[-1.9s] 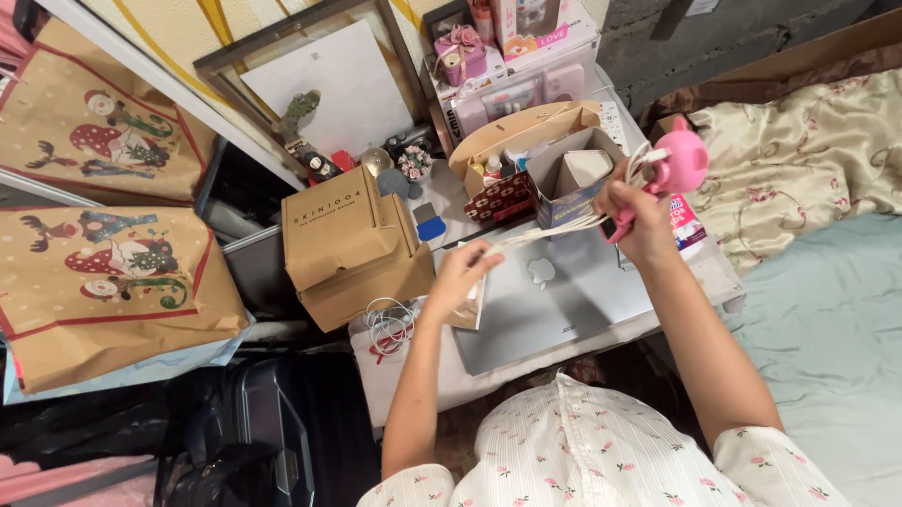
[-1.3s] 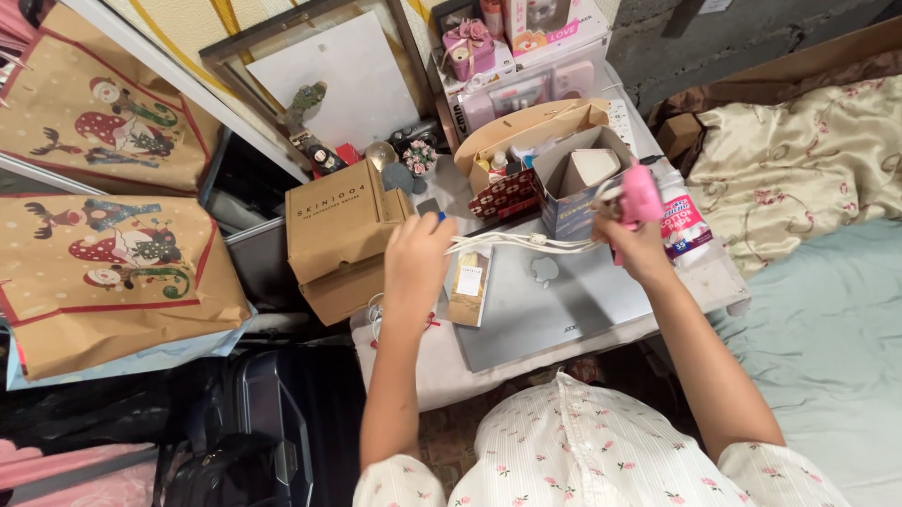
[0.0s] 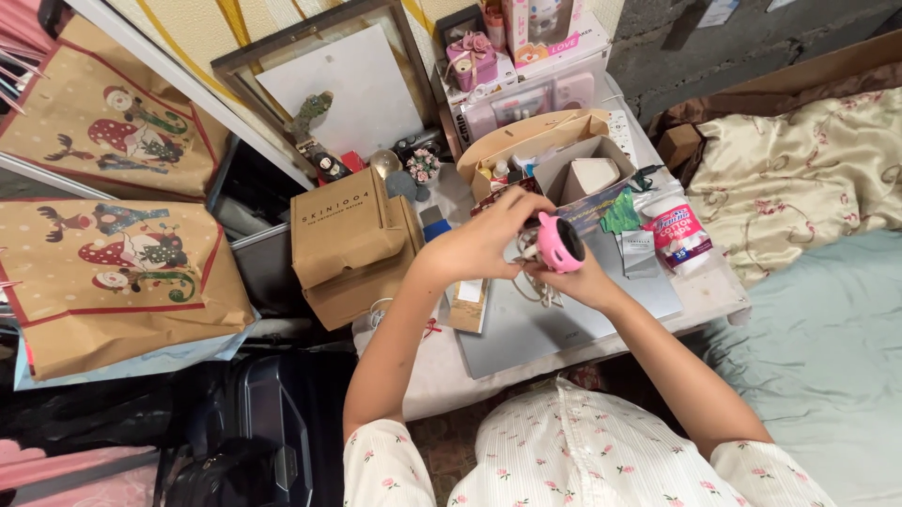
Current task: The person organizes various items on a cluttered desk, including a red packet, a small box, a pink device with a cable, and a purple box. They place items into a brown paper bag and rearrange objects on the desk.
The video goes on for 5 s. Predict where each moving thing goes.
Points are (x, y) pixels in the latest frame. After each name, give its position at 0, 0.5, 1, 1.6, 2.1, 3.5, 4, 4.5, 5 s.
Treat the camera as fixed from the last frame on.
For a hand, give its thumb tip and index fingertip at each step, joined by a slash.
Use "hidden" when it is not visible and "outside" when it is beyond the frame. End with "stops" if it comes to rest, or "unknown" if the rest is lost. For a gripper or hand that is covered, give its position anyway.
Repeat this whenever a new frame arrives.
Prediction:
pink device with white cable: (558, 244) (582, 234) (578, 237) (546, 229) (590, 205) (538, 147) (533, 169) (532, 179) (534, 186)
left hand: (520, 268)/(551, 208) (553, 297)/(516, 236) (563, 303)/(558, 265) (525, 282)/(532, 280) (542, 270)/(552, 256) (580, 207)/(543, 154) (564, 198)/(537, 172) (564, 201)/(532, 164) (563, 200)/(524, 162)
right hand: (521, 281)/(525, 256) (539, 258)/(547, 251) (531, 247)/(549, 237) (489, 245)/(509, 226) (527, 226)/(526, 156) (536, 161)/(557, 135) (547, 204)/(560, 158) (594, 184)/(596, 80) (556, 146)/(572, 158)

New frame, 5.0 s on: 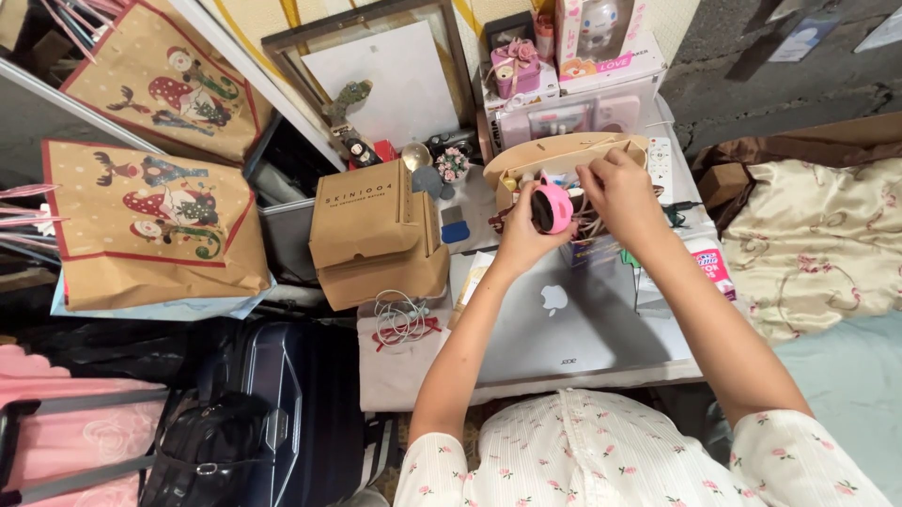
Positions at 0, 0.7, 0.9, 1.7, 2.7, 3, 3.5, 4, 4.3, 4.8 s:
purple Favourites box: (593, 237) (593, 237) (593, 237) (593, 237) (593, 237) (593, 237) (593, 237) (593, 237) (593, 237) (614, 217)
left hand: (576, 227)/(544, 182) (585, 230)/(548, 184) (584, 231)/(548, 185) (585, 234)/(551, 188) (584, 218)/(561, 185) (578, 222)/(558, 190) (567, 228)/(555, 190) (565, 229)/(549, 192) (579, 243)/(543, 191) (597, 258)/(571, 221)
right hand: (580, 170)/(595, 184) (628, 208)/(624, 185) (607, 211)/(605, 200) (585, 222)/(585, 218) (575, 235)/(568, 185) (573, 229)/(568, 189) (572, 232)/(582, 215) (573, 230)/(571, 194) (621, 193)/(615, 181) (624, 241)/(633, 181)

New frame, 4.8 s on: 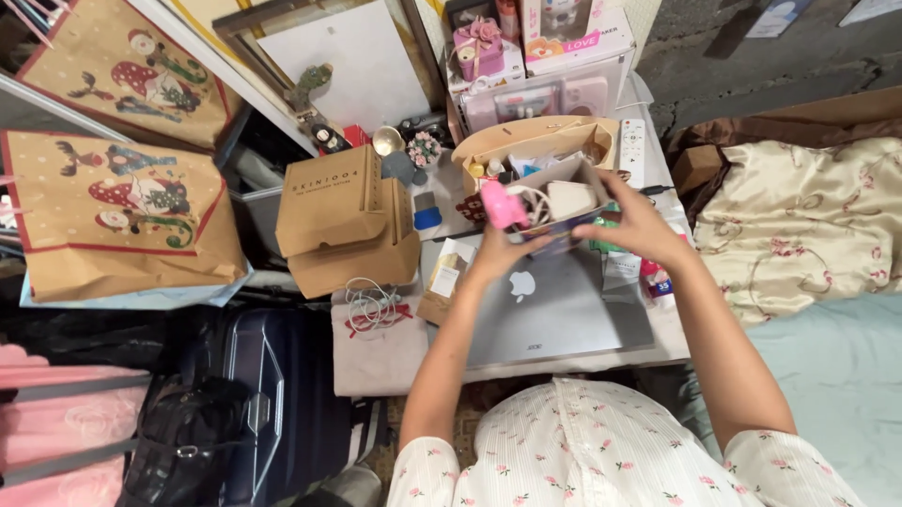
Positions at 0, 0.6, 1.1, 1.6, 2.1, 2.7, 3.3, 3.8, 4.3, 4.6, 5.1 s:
pink device with white cable: (503, 206) (395, 241) (424, 234) (437, 222) (439, 214) stops
purple Favourites box: (555, 210) (466, 231) (489, 224) (491, 212) (485, 209) (480, 211) (481, 218) (472, 220) stops
red pen: hidden hidden hidden hidden hidden (579, 150) (517, 156) (514, 158) (510, 160) stops
left hand: (555, 248)/(532, 210) (457, 261)/(441, 240) (485, 258)/(464, 238) (493, 253)/(473, 221) (491, 246)/(470, 220) (482, 241)/(464, 210) (488, 243)/(464, 219) (485, 241)/(462, 218) (484, 240)/(461, 221) (485, 241)/(462, 221) (486, 239)/(464, 213)
right hand: (573, 232)/(585, 171) (580, 231)/(571, 214) (563, 222)/(560, 209) (552, 215)/(551, 210) (554, 212)/(556, 199) (625, 138)/(625, 126) (523, 136)/(536, 127) (499, 166)/(522, 165) (499, 166)/(494, 158) (501, 170)/(500, 132) (475, 219)/(475, 216)

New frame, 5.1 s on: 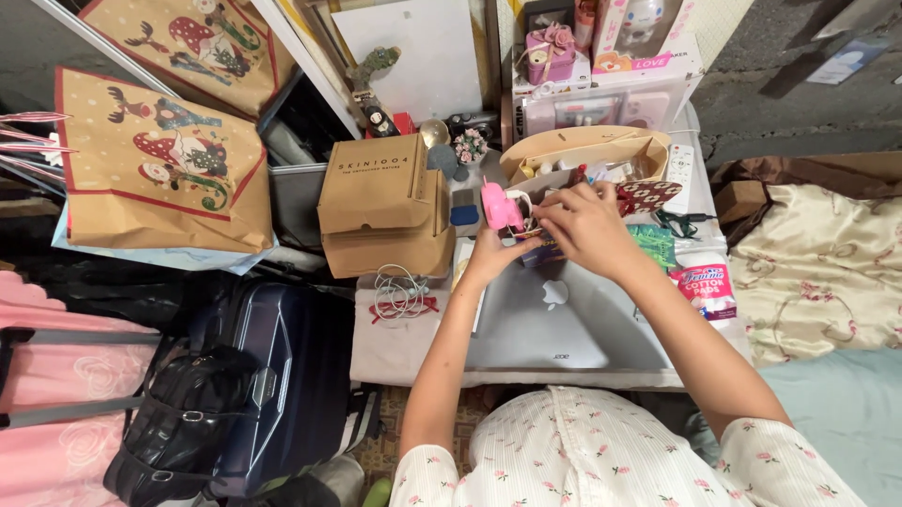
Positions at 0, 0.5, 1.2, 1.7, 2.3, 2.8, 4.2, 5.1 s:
pink device with white cable: (499, 206) (497, 208) (453, 184) (399, 130) (427, 106) (431, 104) (452, 118) (454, 117)
purple Favourites box: (547, 223) (549, 218) (513, 194) (464, 163) (482, 124) (487, 120) (498, 150) (497, 147)
red pen: (579, 173) (576, 173) (548, 148) (495, 105) (513, 86) (516, 78) (523, 104) (525, 103)
left hand: (542, 244)/(523, 215) (548, 249)/(529, 224) (518, 226)/(494, 206) (462, 178)/(441, 161) (480, 140)/(460, 125) (488, 131)/(468, 116) (491, 156)/(478, 131) (492, 199)/(479, 180)
right hand: (542, 222)/(540, 219) (579, 228)/(602, 167) (540, 215)/(549, 150) (492, 171)/(498, 106) (506, 139)/(515, 85) (512, 132)/(518, 76) (520, 154)/(532, 129) (612, 225)/(611, 211)

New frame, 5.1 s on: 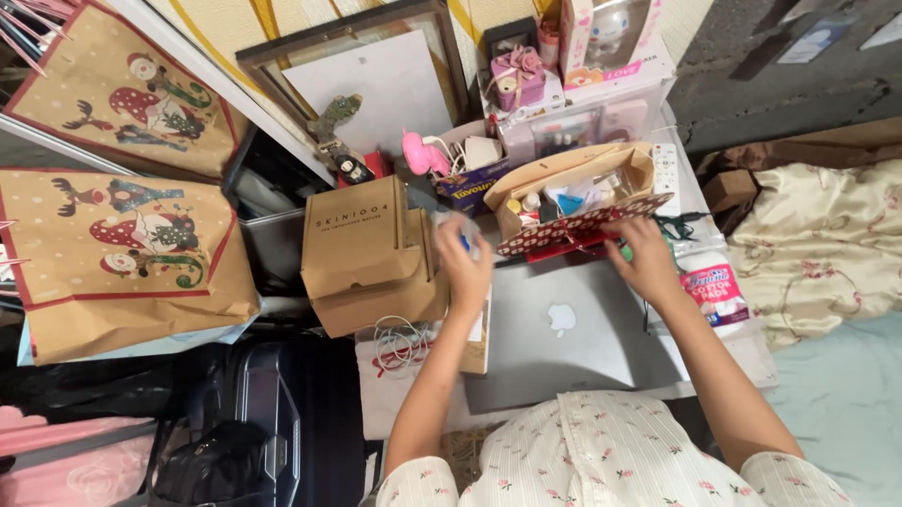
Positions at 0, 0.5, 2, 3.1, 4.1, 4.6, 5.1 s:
red packet: (567, 248) (587, 259) (581, 319) (517, 329) (508, 324) (496, 328) (482, 329)
small white and gold box: (476, 338) (476, 338) (485, 314) (628, 301) (639, 271) (624, 299) (624, 299)
left hand: (477, 235)/(460, 219) (568, 266)/(565, 249) (495, 330)/(462, 315) (634, 317)/(605, 289) (516, 305)/(488, 286) (510, 316)/(462, 284) (487, 301)/(461, 274)
right hand: (606, 244)/(602, 229) (591, 267)/(593, 250) (581, 346)/(568, 327) (632, 296)/(636, 274) (612, 300)/(601, 276) (544, 324)/(533, 307) (498, 333)/(490, 308)

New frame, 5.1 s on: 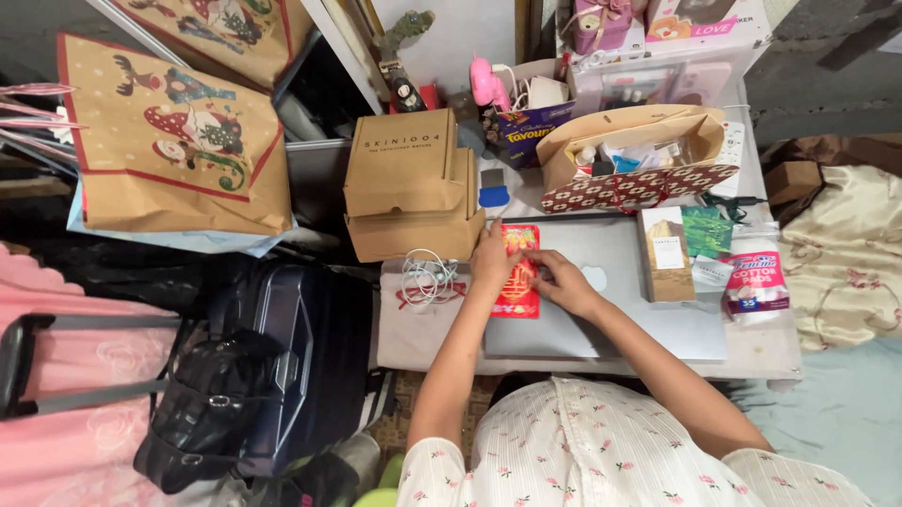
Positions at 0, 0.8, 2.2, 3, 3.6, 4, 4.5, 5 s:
red packet: (516, 272) (526, 235) (506, 180) stops
white folded paper: hidden hidden hidden hidden (705, 155) (663, 206) (640, 215) (629, 233)
left hand: (520, 251)/(498, 221) (502, 196)/(506, 188) (587, 188)/(575, 188) (581, 201)/(572, 200) (596, 165)/(588, 159) (639, 210)/(636, 204) (627, 218)/(604, 185) (561, 192)/(557, 188)
right hand: (529, 280)/(526, 255) (545, 267)/(552, 243) (645, 221)/(644, 199) (649, 182)/(642, 175) (724, 176)/(732, 171) (686, 214)/(711, 194) (679, 227)/(686, 213) (711, 230)/(714, 220)

